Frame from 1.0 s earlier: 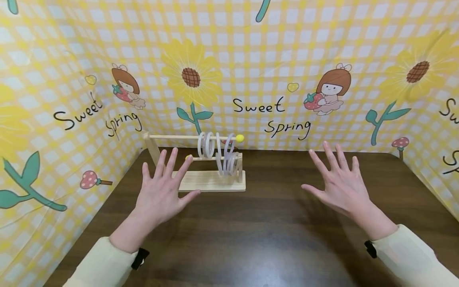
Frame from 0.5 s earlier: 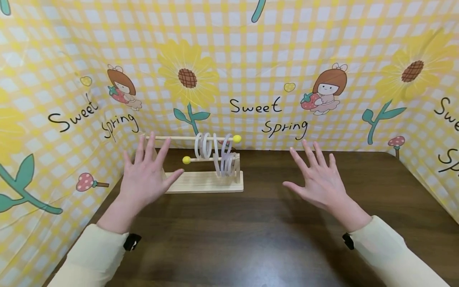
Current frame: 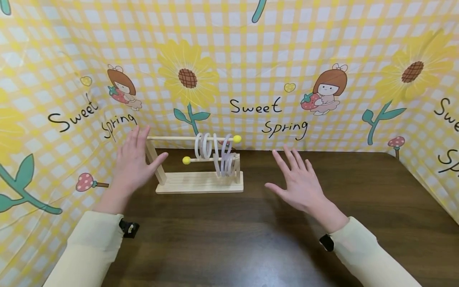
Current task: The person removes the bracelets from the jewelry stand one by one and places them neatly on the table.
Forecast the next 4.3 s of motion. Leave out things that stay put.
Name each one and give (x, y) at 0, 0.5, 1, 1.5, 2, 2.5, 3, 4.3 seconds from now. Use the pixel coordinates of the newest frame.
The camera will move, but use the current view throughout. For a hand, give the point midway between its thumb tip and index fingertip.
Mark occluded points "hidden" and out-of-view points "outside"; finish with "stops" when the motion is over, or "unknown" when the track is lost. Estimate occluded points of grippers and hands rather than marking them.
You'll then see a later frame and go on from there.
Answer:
lavender bracelet: (226, 145) (226, 145) (226, 145) (226, 145) (225, 145) (229, 146) (229, 146) (249, 137)
right hand: (262, 167) (245, 164) (231, 158) (220, 155) (216, 154) (222, 152) (226, 149) (252, 136)

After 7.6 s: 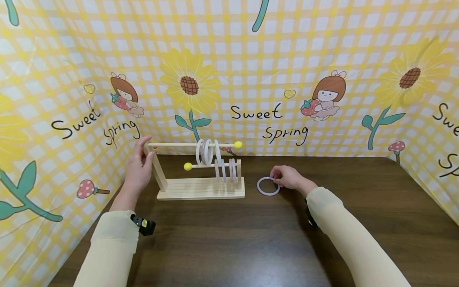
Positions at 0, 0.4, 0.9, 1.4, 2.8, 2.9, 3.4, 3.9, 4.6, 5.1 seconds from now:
white bracelet: (217, 151) (217, 151) (217, 151) (217, 151) (218, 151) (218, 151) (222, 152) (225, 151) (234, 148) (244, 147)
right hand: (265, 179) (267, 175) (259, 171) (247, 169) (213, 160) (212, 160) (216, 160) (221, 157) (231, 153) (242, 151)

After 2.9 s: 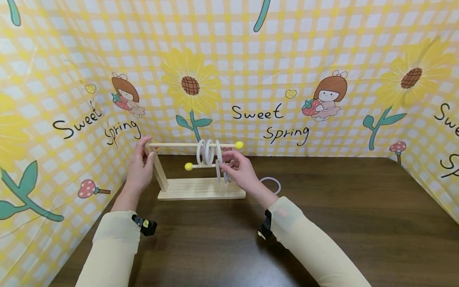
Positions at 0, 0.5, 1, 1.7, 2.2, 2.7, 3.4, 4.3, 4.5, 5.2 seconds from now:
white bracelet: (219, 151) (223, 152) (226, 152) (235, 148) (245, 147) (259, 150) (283, 162) (292, 179) (293, 180) (293, 187)
right hand: (213, 160) (217, 160) (222, 157) (232, 153) (243, 152) (258, 150) (280, 154) (286, 169) (287, 171) (285, 178)

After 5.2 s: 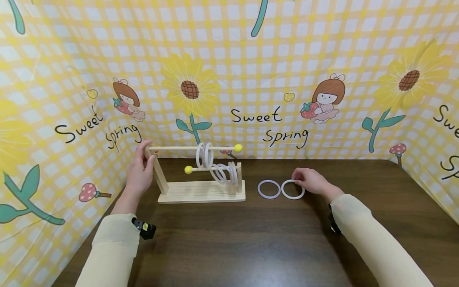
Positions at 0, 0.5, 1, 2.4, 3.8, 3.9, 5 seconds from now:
larger white bracelet: (209, 155) (209, 155) (209, 155) (209, 155) (209, 155) (208, 156) (220, 156)
right hand: (285, 180) (284, 181) (283, 174) (225, 173) (201, 166) (201, 166) (212, 165)

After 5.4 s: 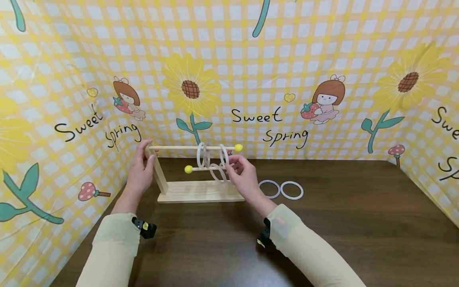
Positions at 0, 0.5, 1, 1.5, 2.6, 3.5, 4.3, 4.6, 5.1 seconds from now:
larger white bracelet: (224, 156) (231, 154) (240, 153) (249, 152) (283, 167) (306, 174) (317, 184) (316, 187) (315, 190)
right hand: (218, 162) (224, 159) (234, 158) (243, 156) (279, 163) (302, 167) (312, 175) (311, 177) (309, 183)

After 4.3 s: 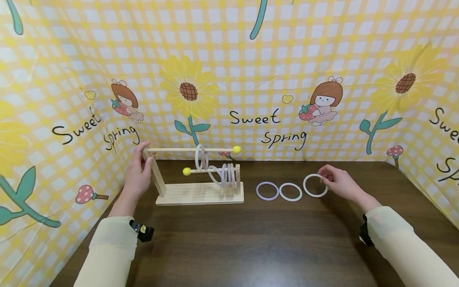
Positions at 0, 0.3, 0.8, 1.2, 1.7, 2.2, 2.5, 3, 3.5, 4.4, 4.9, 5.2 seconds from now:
right hand: (311, 176) (309, 179) (308, 185) (307, 186) (307, 182) (285, 178) (270, 177) (247, 175) (226, 171) (199, 168) (198, 167) (202, 166)

